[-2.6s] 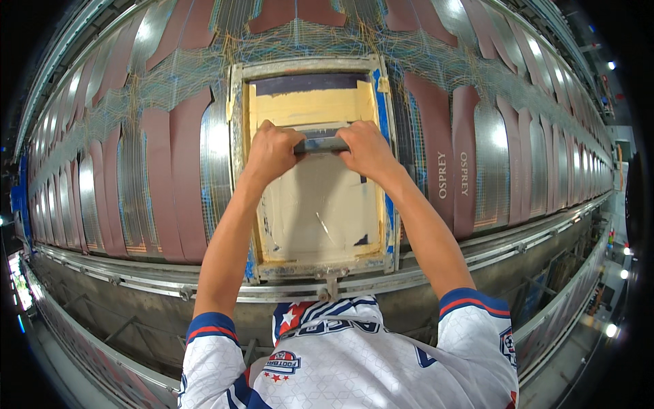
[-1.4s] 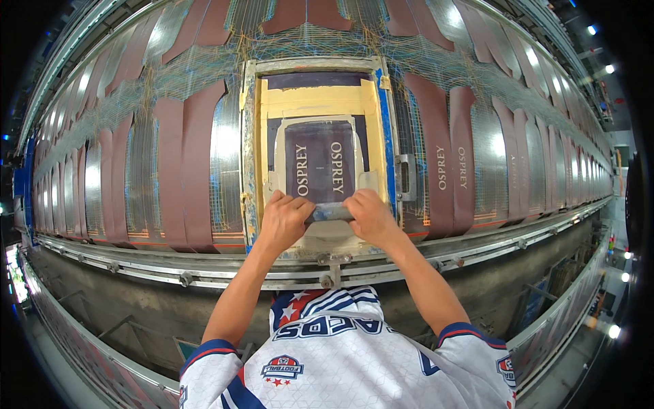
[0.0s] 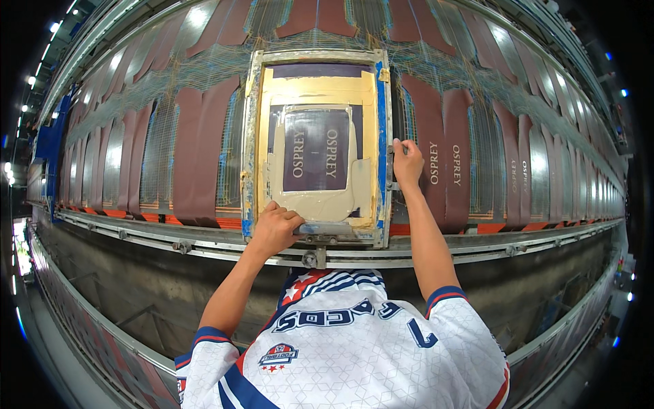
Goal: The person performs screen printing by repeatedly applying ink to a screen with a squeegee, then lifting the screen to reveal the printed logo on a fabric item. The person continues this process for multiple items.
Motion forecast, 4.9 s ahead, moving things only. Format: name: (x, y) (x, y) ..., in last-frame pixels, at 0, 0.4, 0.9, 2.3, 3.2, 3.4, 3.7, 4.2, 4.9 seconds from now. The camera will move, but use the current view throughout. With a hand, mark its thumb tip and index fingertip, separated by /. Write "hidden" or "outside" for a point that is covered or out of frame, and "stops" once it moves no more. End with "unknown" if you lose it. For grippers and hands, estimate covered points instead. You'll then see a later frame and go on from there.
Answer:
metal screen printing frame: (317, 149) (315, 151) (315, 151) (315, 151) (277, 143) (234, 149) (218, 149) (216, 151) (224, 144)
grey squeegee: (317, 229) (315, 132) (318, 119) (317, 200) (268, 195) (218, 198) (204, 222) (202, 125) (191, 179)
left hand: (298, 235)/(300, 223) (301, 150)/(294, 140) (307, 130)/(299, 121) (303, 206)/(300, 199) (255, 206)/(255, 192) (207, 210)/(205, 198) (194, 226)/(193, 215) (191, 139)/(190, 127) (181, 184)/(181, 186)
right hand: (394, 140)/(398, 148) (371, 122)/(379, 118) (334, 131)/(337, 120) (336, 202)/(337, 186) (358, 131)/(362, 139) (299, 135)/(306, 140) (276, 137)/(283, 143) stops

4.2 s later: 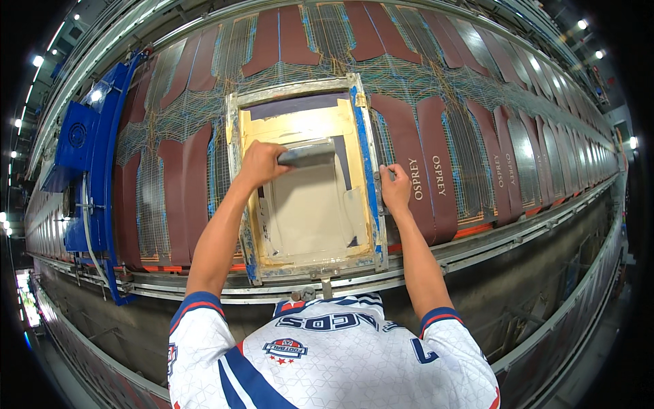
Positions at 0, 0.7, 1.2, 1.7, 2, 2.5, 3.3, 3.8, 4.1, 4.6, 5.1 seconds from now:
metal screen printing frame: (306, 182) (313, 174) (275, 180) (202, 341) (190, 407) outside (186, 396) (184, 396) (183, 391) (180, 391) (181, 398)
grey squeegee: (304, 154) (279, 216) (222, 224) (199, 405) outside outside outside outside outside outside outside
left hand: (290, 170)/(286, 157) (271, 223)/(261, 226) (217, 234)/(218, 229) outside outside outside outside outside outside outside outside
right hand: (383, 167)/(386, 172) (390, 167)/(394, 170) (385, 163)/(389, 169) (216, 306)/(222, 292) (201, 394)/(202, 382) (198, 404)/(199, 395) (184, 385)/(185, 375) (188, 389)/(188, 377) (188, 390)/(187, 378) (188, 387)/(188, 376) (185, 393)/(184, 383)

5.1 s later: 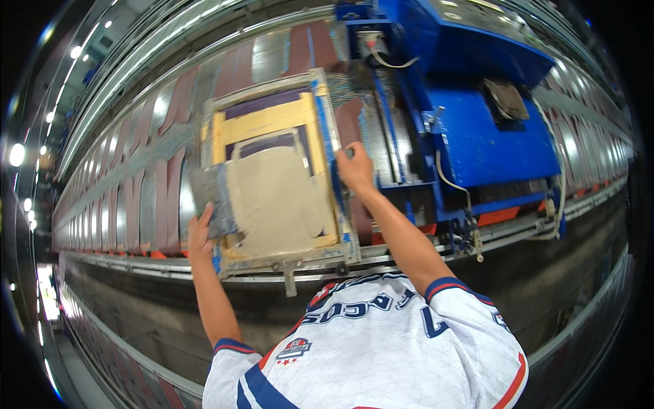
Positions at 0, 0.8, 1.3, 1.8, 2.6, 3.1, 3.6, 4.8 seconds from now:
grey squeegee: (214, 200) (239, 203) (257, 213) (281, 213) (277, 155) (290, 200) (283, 155) (289, 230)
left hand: (211, 206)/(213, 203) (238, 207)/(242, 206) (261, 228)/(251, 228) (277, 231)/(269, 226) (268, 171)/(264, 164) (277, 211)/(273, 202) (272, 167)/(268, 160) (270, 241)/(271, 227)
right hand: (338, 151)/(346, 149) (356, 157)/(363, 158) (350, 160)/(356, 161) (352, 153)/(359, 157) (291, 151)/(300, 143) (312, 203)/(304, 192) (303, 158)/(300, 150) (355, 155)/(362, 160)

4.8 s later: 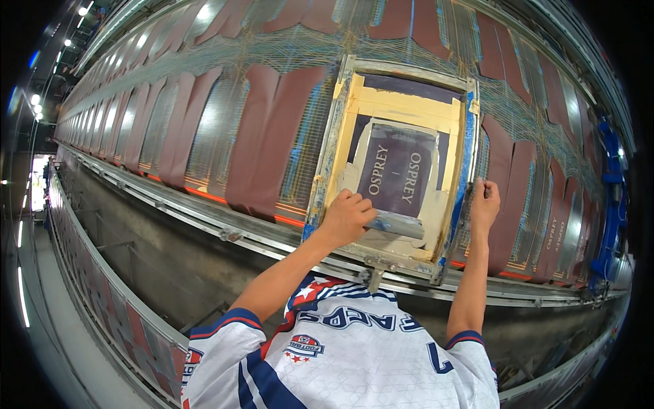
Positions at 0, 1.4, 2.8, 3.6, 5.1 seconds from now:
metal screen printing frame: (396, 166) (282, 140) (282, 140) (278, 137) (206, 126)
grey squeegee: (390, 224) (285, 108) (272, 160) (254, 186) (213, 106)
left hand: (361, 225)/(371, 213) (274, 115)/(273, 106) (260, 163)/(260, 155) (236, 187)/(239, 175) (205, 112)/(205, 106)
right hand: (476, 178)/(476, 184) (295, 113)/(302, 106) (286, 170)/(287, 158) (342, 135)/(347, 146) (217, 113)/(222, 108)

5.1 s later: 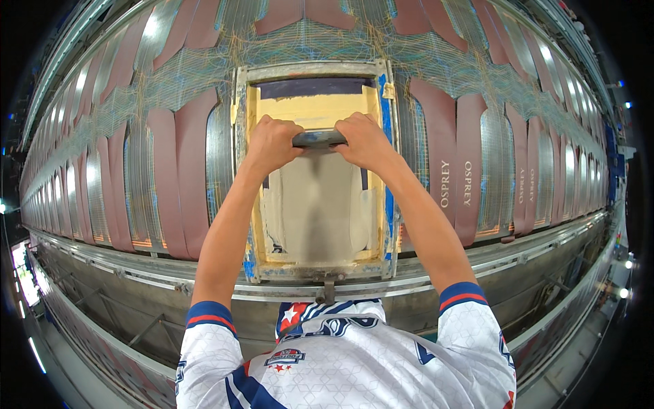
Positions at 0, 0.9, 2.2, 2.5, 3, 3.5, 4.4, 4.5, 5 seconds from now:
metal screen printing frame: (316, 171) (316, 171) (227, 174) (207, 174) (213, 173) (206, 179) stops
grey squeegee: (318, 138) (316, 128) (228, 237) (211, 243) (207, 229) (193, 150) (197, 141) (198, 140) (205, 237)
left hand: (304, 150)/(298, 141) (302, 140)/(296, 131) (215, 242)/(212, 235) (197, 249)/(194, 242) (196, 238)/(190, 227) (189, 162)/(183, 153) (191, 152)/(183, 146) (193, 152)/(183, 145) (198, 240)/(194, 231)
right hand: (335, 150)/(340, 140) (335, 138)/(340, 128) (306, 163)/(312, 165) (275, 163)/(284, 165) (276, 171)/(284, 173) (203, 157)/(208, 144) (210, 147)/(213, 137) (211, 147)/(214, 137) (215, 238)/(212, 226)

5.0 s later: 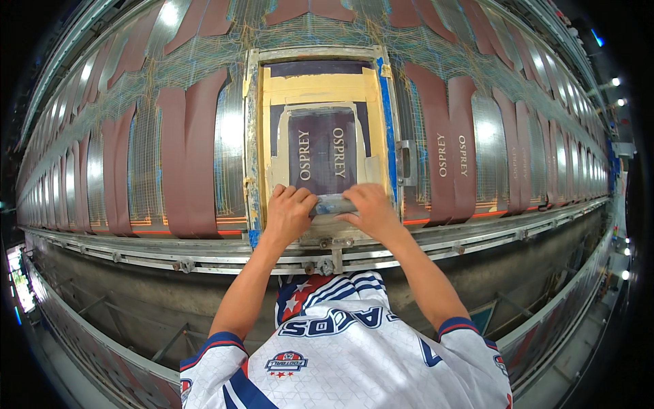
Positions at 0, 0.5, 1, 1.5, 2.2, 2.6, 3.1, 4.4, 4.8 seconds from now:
metal screen printing frame: (322, 149) (323, 150) (200, 152) (212, 157) (196, 159) (196, 159) (196, 159) (148, 159) (131, 169)
grey squeegee: (331, 206) (331, 209) (193, 210) (200, 221) (192, 132) (193, 205) (193, 120) (144, 214) (127, 232)
left hand: (312, 213)/(313, 202) (304, 219)/(308, 206) (187, 220)/(183, 211) (188, 231)/(184, 220) (186, 147)/(180, 140) (186, 209)/(180, 202) (187, 132)/(179, 125) (139, 221)/(136, 212) (121, 237)/(118, 229)
right hand: (348, 205)/(350, 190) (408, 131)/(408, 143) (262, 140)/(269, 145) (269, 143)/(277, 146) (202, 142)/(204, 132) (207, 208)/(202, 197) (204, 126)/(207, 116) (191, 149)/(200, 151) (161, 155)/(170, 155)

